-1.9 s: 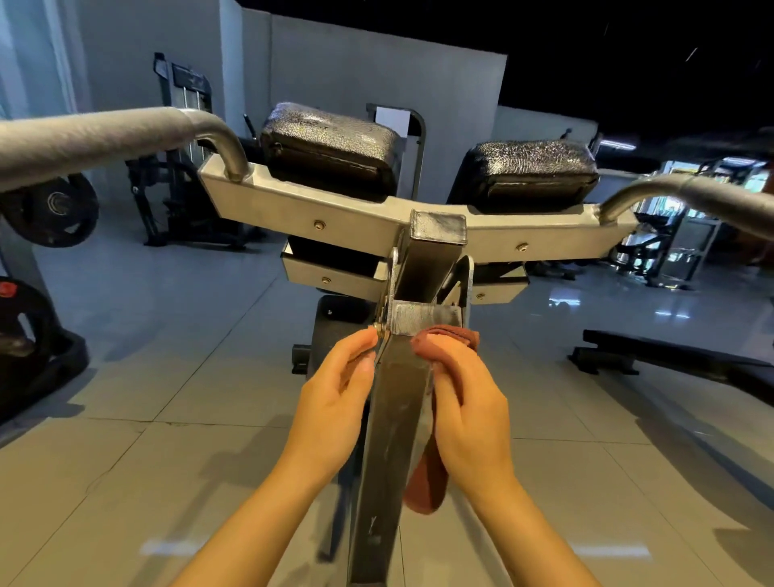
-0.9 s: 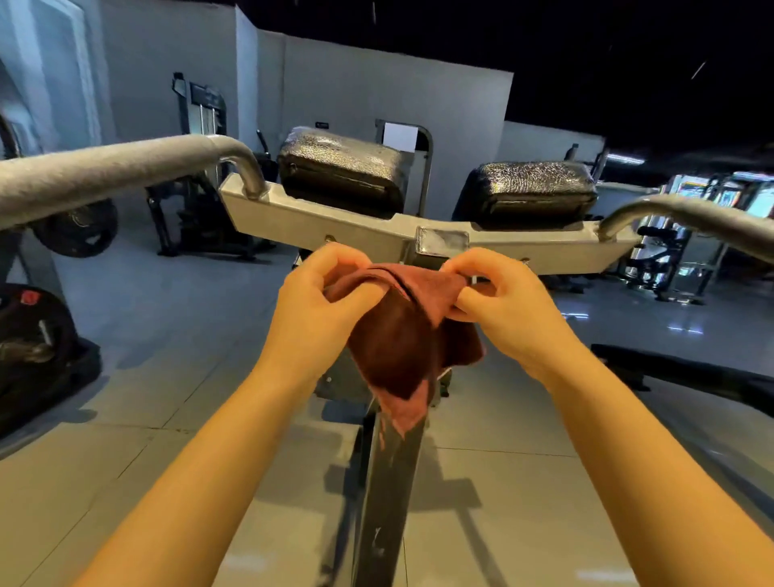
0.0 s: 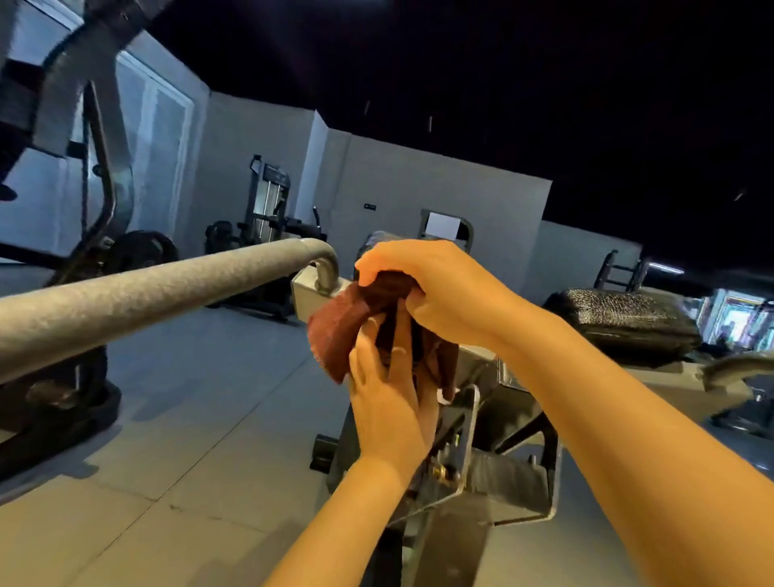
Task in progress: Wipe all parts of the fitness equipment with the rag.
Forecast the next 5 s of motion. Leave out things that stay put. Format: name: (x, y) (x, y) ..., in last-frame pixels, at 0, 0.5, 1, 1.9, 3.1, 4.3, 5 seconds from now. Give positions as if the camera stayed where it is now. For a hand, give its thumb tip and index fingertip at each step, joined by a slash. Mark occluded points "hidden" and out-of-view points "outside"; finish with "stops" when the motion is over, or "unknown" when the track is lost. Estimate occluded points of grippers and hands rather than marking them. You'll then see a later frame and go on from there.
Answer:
reddish-brown rag: (369, 315) (384, 328) (424, 333) (457, 342) (454, 349) (419, 273) (417, 271)
left hand: (419, 380)/(403, 332) (383, 323)/(371, 295) (458, 358)/(465, 328) (460, 346)/(464, 322) (471, 358)/(481, 331) (420, 261)/(413, 243) (417, 262)/(408, 243)
right hand: (415, 285)/(355, 276) (474, 329)/(481, 315) (500, 340)/(494, 340) (524, 371)/(512, 355) (536, 366)/(515, 351) (539, 371)/(514, 349) (542, 370)/(515, 349)

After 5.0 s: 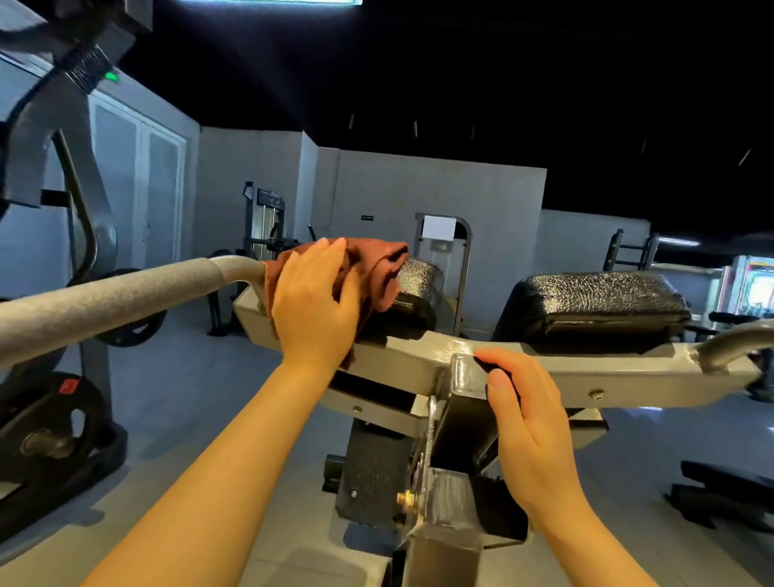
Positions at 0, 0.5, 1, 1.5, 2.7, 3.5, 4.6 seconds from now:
reddish-brown rag: (360, 276) (412, 289) (417, 292) (360, 269) (418, 335) outside outside
left hand: (355, 266)/(349, 247) (418, 294)/(418, 273) (431, 289)/(431, 271) (350, 251)/(351, 256) (410, 322)/(419, 296) outside (401, 556)/(404, 562)
right hand: (497, 371)/(469, 350) (497, 372)/(471, 348) (496, 370)/(470, 348) (496, 373)/(469, 352) (485, 369)/(462, 348) outside outside/(435, 563)

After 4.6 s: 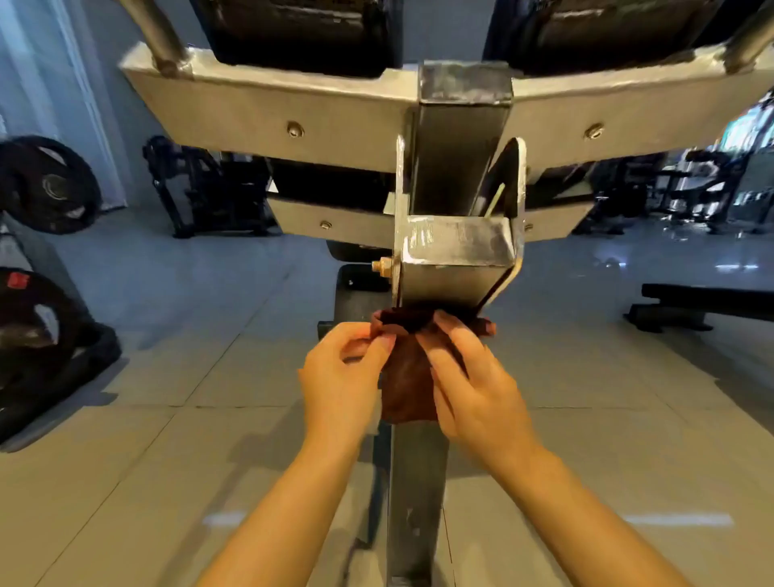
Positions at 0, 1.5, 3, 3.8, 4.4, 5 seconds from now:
reddish-brown rag: (411, 363) (416, 504) (413, 537) (409, 558) (404, 551) (409, 520)
left hand: (386, 329)/(388, 330) (351, 479)/(366, 452) (348, 529)/(372, 514) (344, 536)/(363, 523) (339, 561)/(359, 542) (352, 578)/(369, 563)
right hand: (435, 363)/(420, 332) (400, 524)/(403, 488) (420, 576)/(402, 531) outside/(410, 552) (467, 576)/(414, 550) (423, 536)/(398, 512)

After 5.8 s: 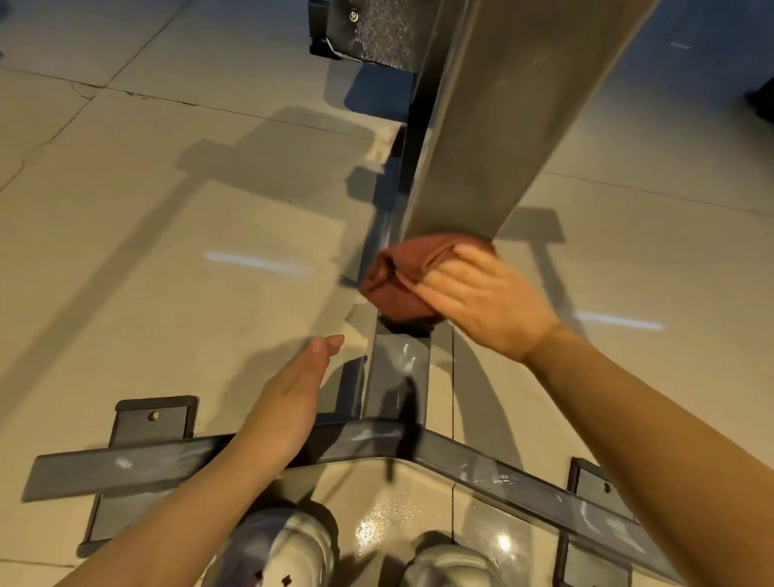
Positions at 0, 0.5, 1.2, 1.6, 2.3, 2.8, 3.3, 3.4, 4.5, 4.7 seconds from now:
reddish-brown rag: (414, 276) (428, 296) (450, 496) (406, 444) (386, 411) (391, 403) (491, 446) (453, 433) (567, 523) (556, 522)
left hand: (320, 326)/(349, 330) (346, 356)/(344, 323) (440, 489)/(489, 507) (373, 367)/(378, 345) (341, 408)/(344, 379) (316, 445)/(320, 417) (337, 478)/(321, 432) (340, 480)/(321, 434) (379, 454)/(362, 433) (373, 443)/(372, 409)
right hand: (459, 284)/(422, 259) (461, 326)/(431, 275) (446, 499)/(453, 434) (452, 379)/(453, 372) (365, 431)/(380, 395) (354, 429)/(367, 400) (469, 486)/(466, 443) (426, 474)/(415, 433) (556, 528)/(540, 459) (545, 525)/(533, 459)

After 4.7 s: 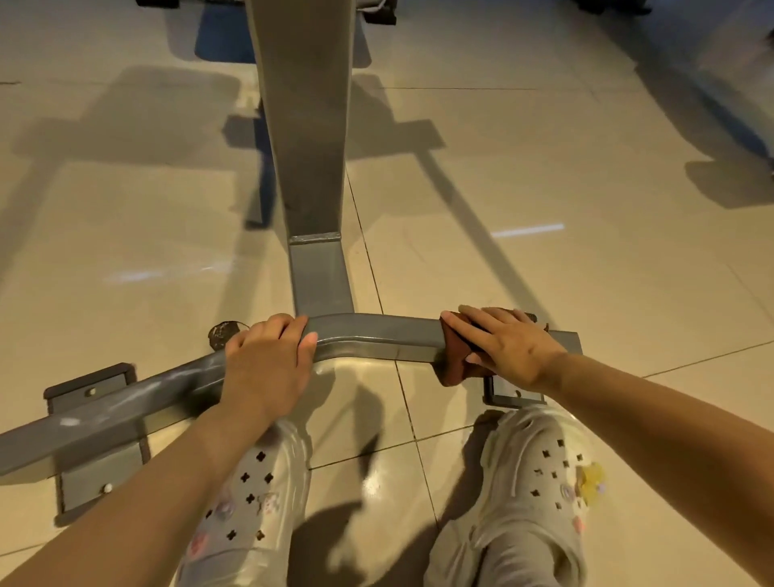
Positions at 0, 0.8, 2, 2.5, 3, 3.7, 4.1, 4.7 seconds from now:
reddish-brown rag: (472, 345) (505, 349) (438, 338) (542, 350) (416, 334) (405, 329) (521, 339) (466, 329)
left hand: (309, 331)/(304, 312) (311, 330)/(301, 327) (317, 340)/(300, 327) (356, 341)/(347, 307) (346, 329)/(342, 306) (340, 323)/(343, 305) (357, 334)/(339, 313) (351, 320)/(341, 313)
right hand: (465, 351)/(445, 307) (511, 358)/(505, 305) (394, 351)/(402, 295) (512, 352)/(530, 310) (381, 351)/(385, 313) (370, 321)/(372, 315) (510, 324)/(507, 328) (434, 320)/(436, 317)

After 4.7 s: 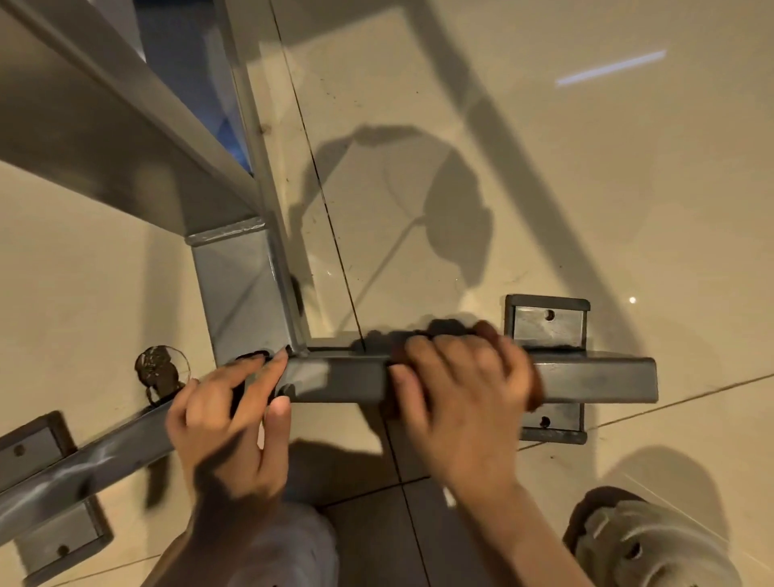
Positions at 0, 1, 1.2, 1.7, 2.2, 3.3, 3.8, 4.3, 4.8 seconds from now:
reddish-brown rag: (462, 369) (349, 371) (256, 355) (291, 375) (18, 255) hidden hidden hidden hidden
left hand: (275, 387)/(275, 354) (173, 444)/(174, 394) (170, 458)/(172, 407) (175, 495)/(182, 436) (144, 475)/(136, 412) unknown
right hand: (410, 361)/(420, 342) (304, 412)/(293, 368) (191, 352)/(201, 290) (251, 402)/(246, 357) (40, 323)/outside unknown

